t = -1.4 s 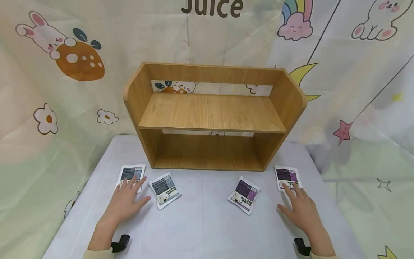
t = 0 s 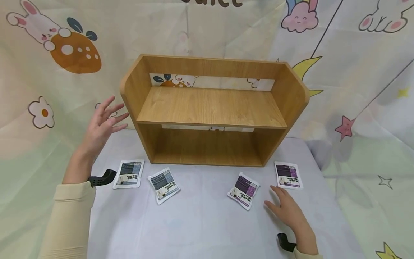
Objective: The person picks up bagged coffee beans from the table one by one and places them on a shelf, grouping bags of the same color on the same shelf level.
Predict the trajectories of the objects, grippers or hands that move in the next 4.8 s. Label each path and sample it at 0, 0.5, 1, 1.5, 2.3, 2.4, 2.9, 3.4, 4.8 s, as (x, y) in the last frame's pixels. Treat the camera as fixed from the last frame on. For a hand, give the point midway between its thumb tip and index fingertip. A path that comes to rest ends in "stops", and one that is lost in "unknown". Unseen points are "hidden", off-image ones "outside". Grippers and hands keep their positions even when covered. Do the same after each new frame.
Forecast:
purple and white coffee bag: (244, 191) (244, 191) (244, 191) (244, 191) (242, 191) (243, 190) (239, 190) (235, 182) (217, 141)
left hand: (115, 107) (115, 81) (123, 75) (131, 78) stops
right hand: (270, 196) (265, 197) (258, 194) (254, 192) (250, 187) (249, 188) (241, 188) (236, 181) (217, 141)

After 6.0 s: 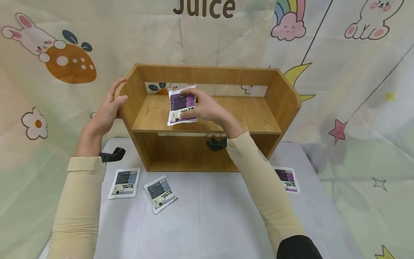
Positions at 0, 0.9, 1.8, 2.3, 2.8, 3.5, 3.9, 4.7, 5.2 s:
purple and white coffee bag: (182, 106) (172, 101) (174, 108) stops
right hand: (181, 104) (170, 100) (174, 105) (174, 106) (176, 106) (191, 108) (200, 116) (217, 151) (228, 162)

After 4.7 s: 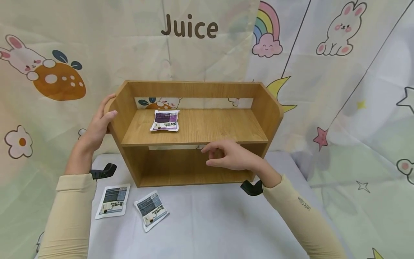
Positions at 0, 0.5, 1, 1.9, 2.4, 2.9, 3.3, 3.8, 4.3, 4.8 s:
right hand: (206, 160) (217, 170) (231, 177) (254, 183) (268, 181) (280, 183) (282, 184) (283, 187) (280, 187) (277, 187)

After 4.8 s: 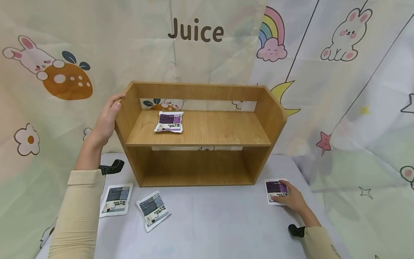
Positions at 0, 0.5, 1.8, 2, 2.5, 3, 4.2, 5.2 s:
purple and white coffee bag: (278, 192) (277, 189) (279, 178) (275, 175) (267, 161) (259, 150) (232, 118) (225, 117)
right hand: (278, 190) (277, 186) (280, 177) (277, 174) (268, 160) (260, 147) (232, 114) (227, 112)

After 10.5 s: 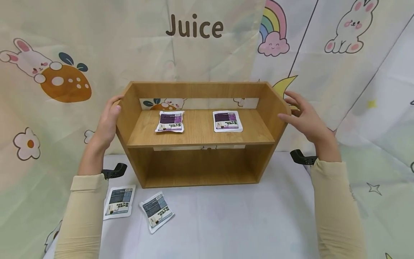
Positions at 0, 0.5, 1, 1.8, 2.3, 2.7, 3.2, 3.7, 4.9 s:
left hand: (121, 100) (122, 100) (118, 104) (126, 163) (115, 184) (108, 191) (117, 194) (122, 194) (127, 192)
right hand: (284, 102) (284, 110) stops

